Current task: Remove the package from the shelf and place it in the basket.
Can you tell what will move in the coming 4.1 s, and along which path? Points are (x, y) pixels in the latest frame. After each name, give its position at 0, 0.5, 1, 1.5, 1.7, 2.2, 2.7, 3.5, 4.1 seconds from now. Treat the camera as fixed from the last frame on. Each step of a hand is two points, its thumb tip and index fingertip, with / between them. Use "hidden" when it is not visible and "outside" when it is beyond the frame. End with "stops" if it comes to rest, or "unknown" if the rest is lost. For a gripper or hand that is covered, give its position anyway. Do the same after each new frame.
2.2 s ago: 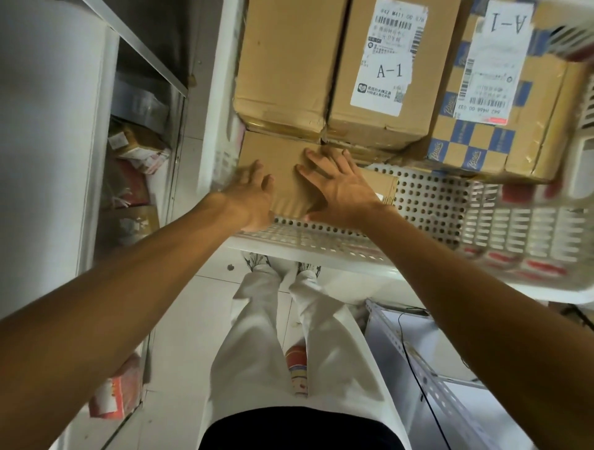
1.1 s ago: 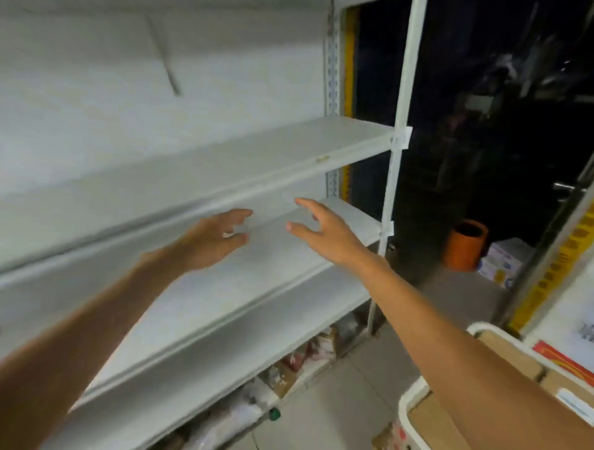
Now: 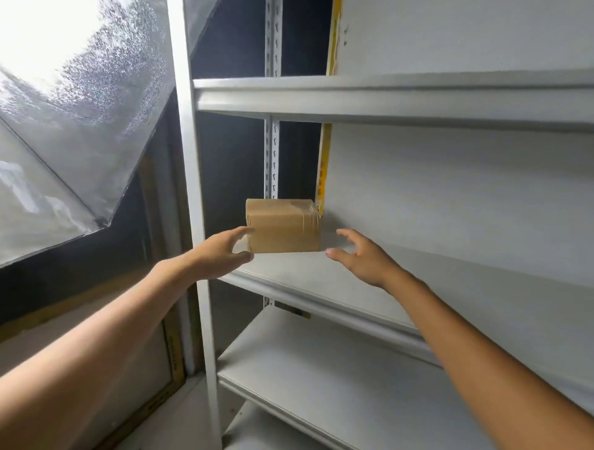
plain cardboard box with torn taped patch: (282, 225) (284, 224) (285, 225) (309, 224) (340, 224) (571, 290) outside hidden hidden
left hand: (256, 252)/(257, 226) (255, 202)/(251, 203) (262, 206)/(257, 208) (286, 215)/(281, 195) (316, 217)/(313, 189) (515, 290)/(506, 227) outside unknown
right hand: (326, 247)/(336, 227) (309, 199)/(314, 202) (305, 206)/(304, 207) (332, 222)/(342, 209) (369, 235)/(377, 216) outside unknown

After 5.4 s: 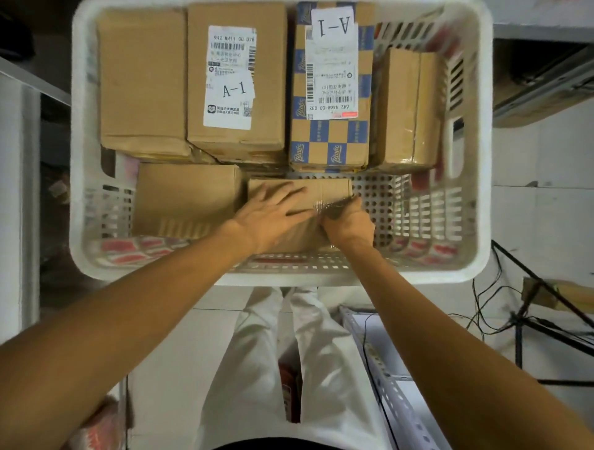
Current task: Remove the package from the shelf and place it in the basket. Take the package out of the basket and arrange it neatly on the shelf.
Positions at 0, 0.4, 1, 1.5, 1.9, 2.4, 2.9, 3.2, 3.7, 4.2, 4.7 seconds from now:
blue checkered box labeled A-1: (332, 85) (332, 85) (332, 85) (332, 85) (332, 85) (340, 82) (358, 92) (365, 93) outside hidden hidden
left hand: (279, 232)/(316, 204) (253, 234)/(293, 202) (287, 242)/(304, 212) (254, 195)/(284, 145) (294, 112)/(320, 52) (333, 175)/(357, 102) (345, 126)/(352, 90) (345, 135)/(358, 90) (274, 59)/outside unknown
right hand: (324, 214)/(348, 205) (309, 214)/(337, 204) (313, 228)/(321, 216) (339, 179)/(370, 135) (372, 92)/(386, 65) (361, 79)/(370, 82) (374, 92)/(389, 88) (380, 100)/(386, 88) outside unknown

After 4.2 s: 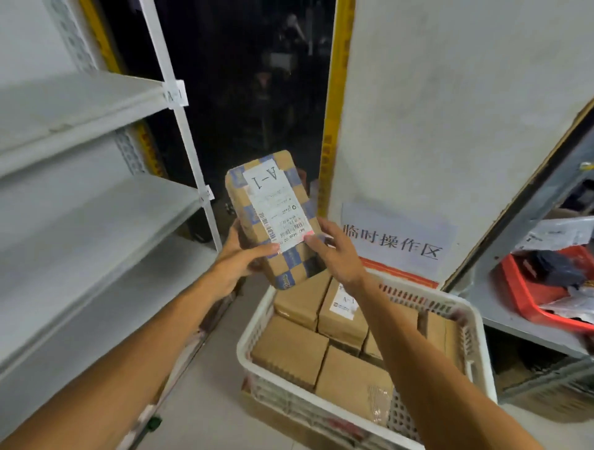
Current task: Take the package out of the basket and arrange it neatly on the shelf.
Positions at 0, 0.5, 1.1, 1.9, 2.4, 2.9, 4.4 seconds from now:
blue checkered box labeled A-1: (276, 219) (159, 186) (58, 216) outside outside outside outside
left hand: (277, 250)/(255, 216) (133, 204)/(109, 197) outside unknown
right hand: (307, 235)/(309, 223) (198, 210)/(213, 198) (120, 218)/(129, 202) outside outside outside outside

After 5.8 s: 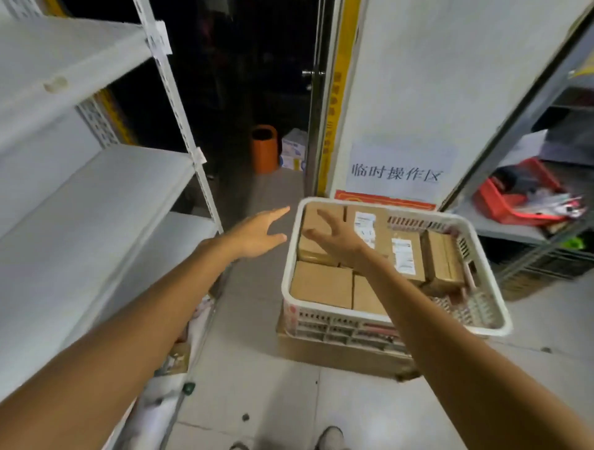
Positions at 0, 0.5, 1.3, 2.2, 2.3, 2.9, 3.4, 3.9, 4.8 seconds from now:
brown cardboard box labeled A-1: (366, 229) (366, 229) (373, 227) (391, 232) (395, 230) (380, 173) (243, 48) outside outside
left hand: (287, 234)/(289, 202) (348, 253)/(349, 232) (359, 238)/(357, 229) (383, 250)/(367, 235) (387, 249)/(373, 234) (364, 198)/(348, 174) (231, 114)/(179, 59) outside outside
right hand: (303, 229)/(316, 209) (378, 246)/(384, 239) (384, 236)/(387, 235) (398, 247)/(398, 238) (402, 245)/(403, 236) (388, 189)/(389, 169) (266, 102)/(274, 49) outside outside

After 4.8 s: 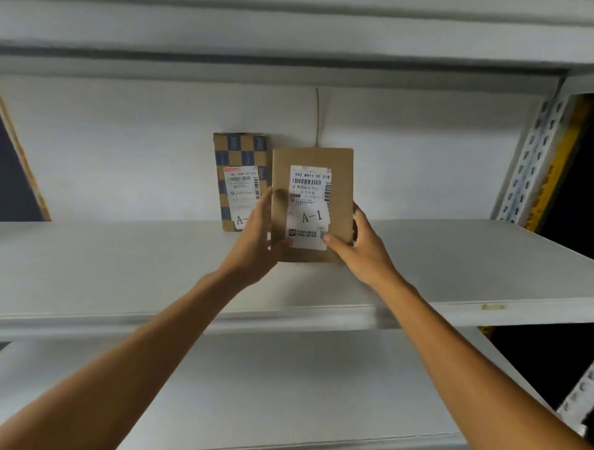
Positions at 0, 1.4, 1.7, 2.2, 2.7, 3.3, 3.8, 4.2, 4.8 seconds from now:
brown cardboard box labeled A-1: (312, 204) (302, 189) stops
left hand: (292, 240)/(278, 188) (306, 225)/(315, 202) (372, 241)/(381, 218) outside unknown
right hand: (323, 238)/(343, 200) (332, 207)/(336, 199) (403, 245)/(420, 228) outside unknown

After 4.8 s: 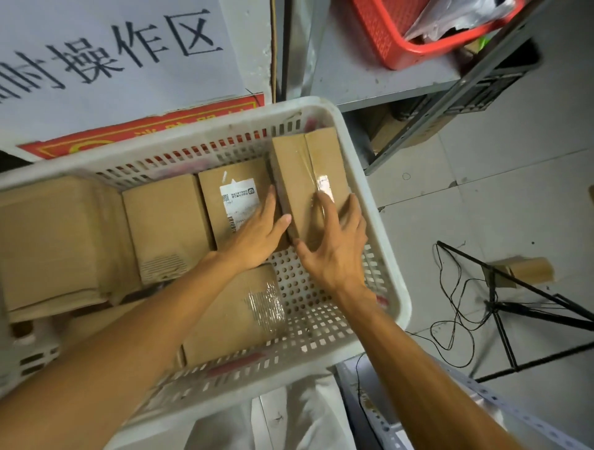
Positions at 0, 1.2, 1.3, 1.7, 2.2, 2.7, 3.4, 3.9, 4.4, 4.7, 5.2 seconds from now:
brown cardboard box labeled A-2: (313, 186) outside outside hidden hidden hidden hidden hidden hidden hidden hidden
left hand: (290, 213)/(275, 183) outside outside unknown
right hand: (294, 240)/(319, 192) (24, 339)/(53, 239) outside unknown

